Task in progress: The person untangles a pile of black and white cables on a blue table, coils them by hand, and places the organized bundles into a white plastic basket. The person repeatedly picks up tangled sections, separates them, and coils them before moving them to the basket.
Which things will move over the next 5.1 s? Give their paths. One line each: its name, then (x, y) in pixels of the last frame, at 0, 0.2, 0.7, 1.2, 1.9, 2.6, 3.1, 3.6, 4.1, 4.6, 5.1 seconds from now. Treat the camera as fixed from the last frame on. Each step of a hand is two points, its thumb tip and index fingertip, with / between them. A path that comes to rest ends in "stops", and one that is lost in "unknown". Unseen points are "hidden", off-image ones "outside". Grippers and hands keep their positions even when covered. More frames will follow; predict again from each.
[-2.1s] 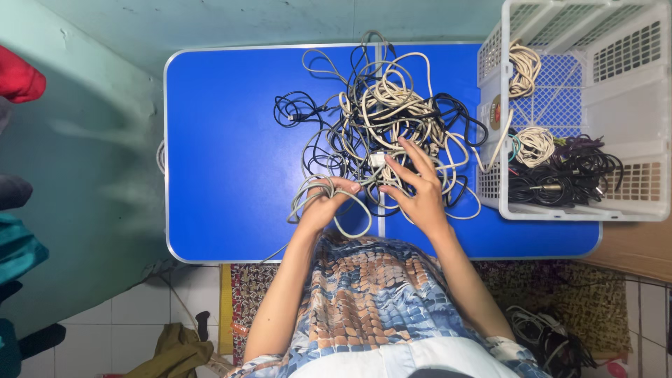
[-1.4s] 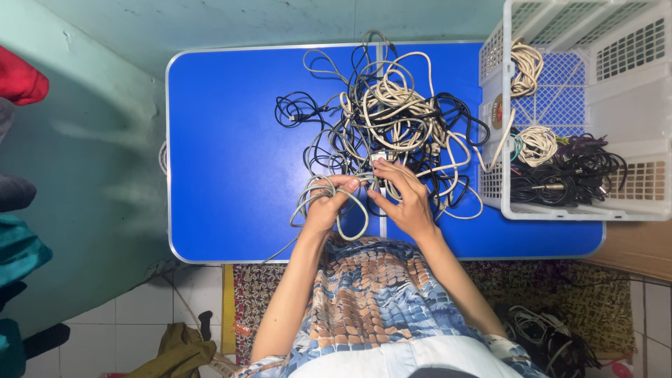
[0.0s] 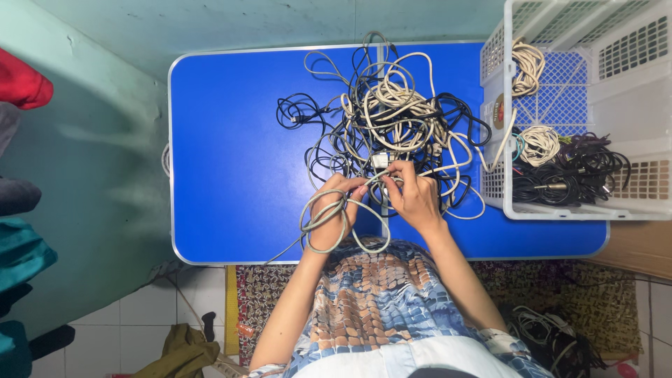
grey cable: (334, 208) (330, 205) (331, 210) (334, 187) (329, 190) (259, 183) (284, 177) (289, 188) (221, 180) (203, 218) (180, 87)
left hand: (364, 188)/(365, 180) (360, 185)/(360, 177) (368, 204)/(365, 199) (371, 181)/(371, 179) (357, 161)/(354, 157) (305, 183)/(293, 190) (322, 158)/(315, 182) (334, 172)/(319, 185) (265, 166)/(243, 179) (243, 206)/(229, 237) (121, 54)/(121, 10)
right hand: (384, 176)/(393, 167) (381, 179)/(390, 170) (386, 177)/(384, 175) (381, 173)/(380, 172) (382, 159)/(375, 155) (462, 134)/(466, 126) (414, 158)/(412, 179) (392, 163)/(377, 161) (559, 97)/(547, 98) (656, 63)/(649, 68) (538, 142)/(539, 144)

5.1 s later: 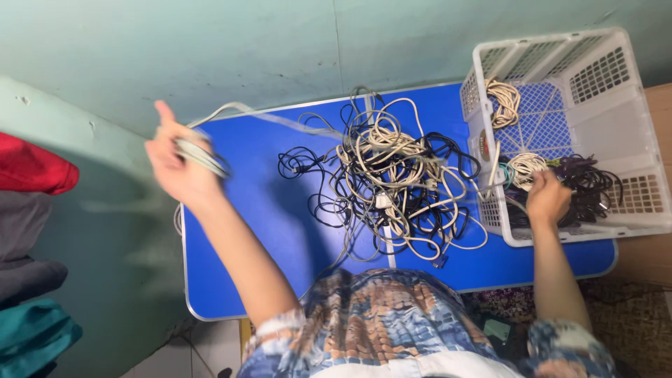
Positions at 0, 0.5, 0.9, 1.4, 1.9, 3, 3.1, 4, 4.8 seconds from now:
grey cable: (200, 155) (235, 165) (291, 265) (225, 123) (348, 224) (361, 229) (349, 218) (290, 208) (286, 207)
left hand: (152, 136)/(154, 103) (261, 139)/(250, 145) (295, 237)/(310, 292) (152, 133)/(193, 99) (347, 198)/(373, 244) (364, 257)/(386, 263) (326, 232)/(371, 232) (340, 229)/(309, 238) (313, 196)/(316, 206)
right hand: (537, 173)/(539, 174) (626, 199)/(619, 192) (656, 121)/(647, 122) (513, 201)/(506, 198) (605, 133)/(598, 129) (394, 167)/(412, 148) (368, 167)/(384, 154) (416, 145)/(417, 152) (338, 210)/(333, 207)

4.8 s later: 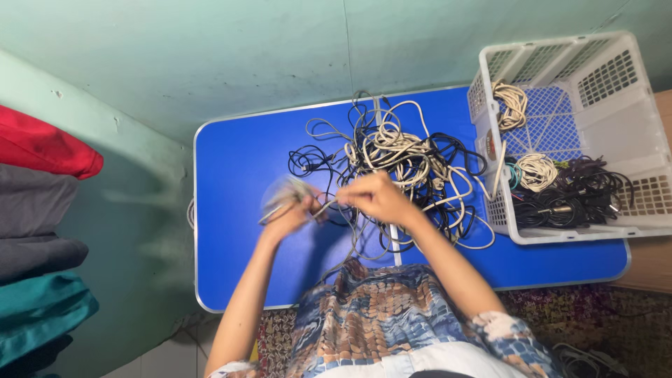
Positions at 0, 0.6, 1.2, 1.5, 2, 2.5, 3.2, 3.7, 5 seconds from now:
grey cable: (290, 197) (254, 177) (333, 220) (281, 200) (229, 176) (300, 193) (336, 187) (257, 168) (250, 173)
tangled pile of black and white cables: (399, 172) (399, 172) (401, 164) (409, 154) (409, 162) (403, 166) (411, 158) (405, 170) (404, 164)
left hand: (317, 187)/(320, 198) (215, 143)/(241, 138) (350, 231)/(345, 242) (283, 205)/(290, 208) (171, 164)/(181, 164) (323, 174)/(317, 188) (360, 168)/(364, 177) (272, 135)/(276, 142) (262, 140)/(264, 144)
right hand: (341, 199)/(337, 196) (339, 200)/(348, 200) (368, 222)/(357, 190) (390, 177)/(397, 155) (412, 184)/(423, 167) (405, 211)/(408, 194) (396, 216)/(402, 202) (422, 231)/(429, 226) (339, 222)/(339, 217)

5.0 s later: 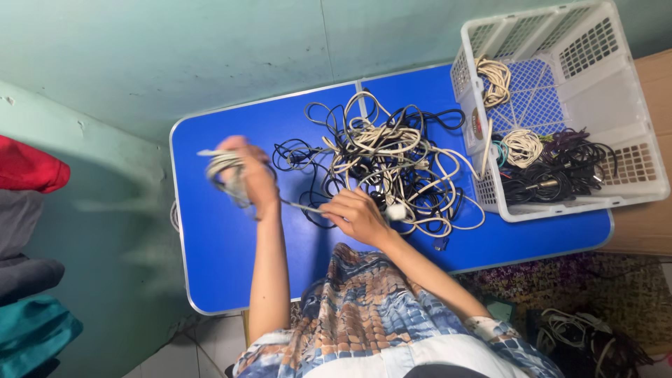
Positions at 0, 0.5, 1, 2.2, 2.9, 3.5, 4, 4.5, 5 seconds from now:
grey cable: (231, 173) (292, 223) (221, 180) (229, 204) (252, 192) (162, 181) (359, 228) (268, 158) (310, 178)
left hand: (240, 137)/(244, 142) (303, 233)/(310, 242) (158, 166)/(179, 163) (208, 180)/(239, 197) (252, 179)/(279, 207) (114, 189)/(122, 173) (362, 207)/(371, 253) (273, 170)/(286, 172) (333, 167)/(342, 170)
right hand: (328, 217)/(328, 212) (362, 188)/(367, 159) (384, 166)/(386, 172) (556, 93)/(547, 113) (368, 139)/(375, 96) (406, 164)/(415, 164) (448, 83)/(453, 97) (339, 218)/(338, 219) (342, 232)/(346, 218)

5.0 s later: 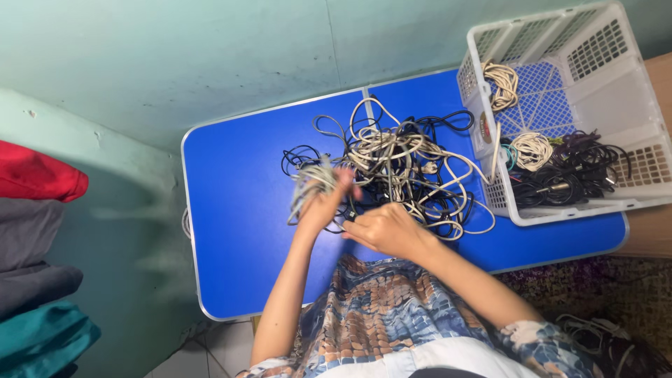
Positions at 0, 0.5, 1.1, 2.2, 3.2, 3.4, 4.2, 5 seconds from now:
grey cable: (315, 184) (299, 209) (293, 200) (221, 197) (311, 210) (323, 221) (311, 221) (303, 225)
tangled pile of black and white cables: (399, 168) (399, 168) (399, 168) (399, 168) (399, 168) (399, 168) (416, 170) (397, 180)
left hand: (338, 173)/(347, 175) (259, 240)/(293, 244) (326, 195)/(312, 218) (200, 204)/(213, 209) (349, 226)/(338, 230) (355, 227)/(348, 240) (314, 233)/(321, 238) (336, 236)/(346, 231)
right hand: (348, 237)/(351, 223) (344, 190)/(343, 187) (388, 153)/(378, 175) (488, 136)/(499, 135) (333, 203)/(336, 191) (347, 212)/(339, 196) (436, 139)/(459, 132) (377, 169)/(372, 152)

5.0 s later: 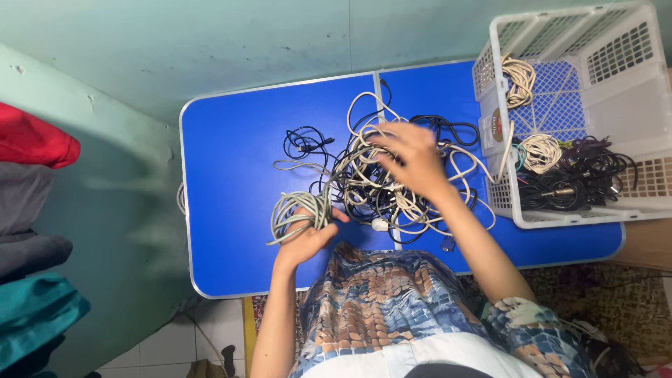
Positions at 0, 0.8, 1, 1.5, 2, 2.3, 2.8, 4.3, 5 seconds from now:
grey cable: (300, 213) (279, 210) (275, 233) (303, 231) (327, 230) (253, 240) (245, 211) (259, 242) (205, 221)
tangled pile of black and white cables: (399, 173) (403, 159) (390, 168) (390, 168) (390, 168) (386, 158) (402, 160) (394, 164) (394, 164)
left hand: (334, 227)/(344, 222) (314, 210)/(315, 206) (299, 231)/(306, 234) (327, 241)/(334, 243) (356, 248)/(348, 244) (289, 227)/(287, 234) (282, 201)/(276, 213) (298, 229)/(287, 239) (242, 199)/(228, 215)
right hand: (380, 160)/(376, 143) (459, 84)/(453, 86) (517, 75)/(508, 81) (367, 145)/(367, 132) (344, 148)/(334, 147) (427, 59)/(426, 49) (535, 44)/(543, 26) (411, 152)/(414, 153) (642, 106)/(641, 109)

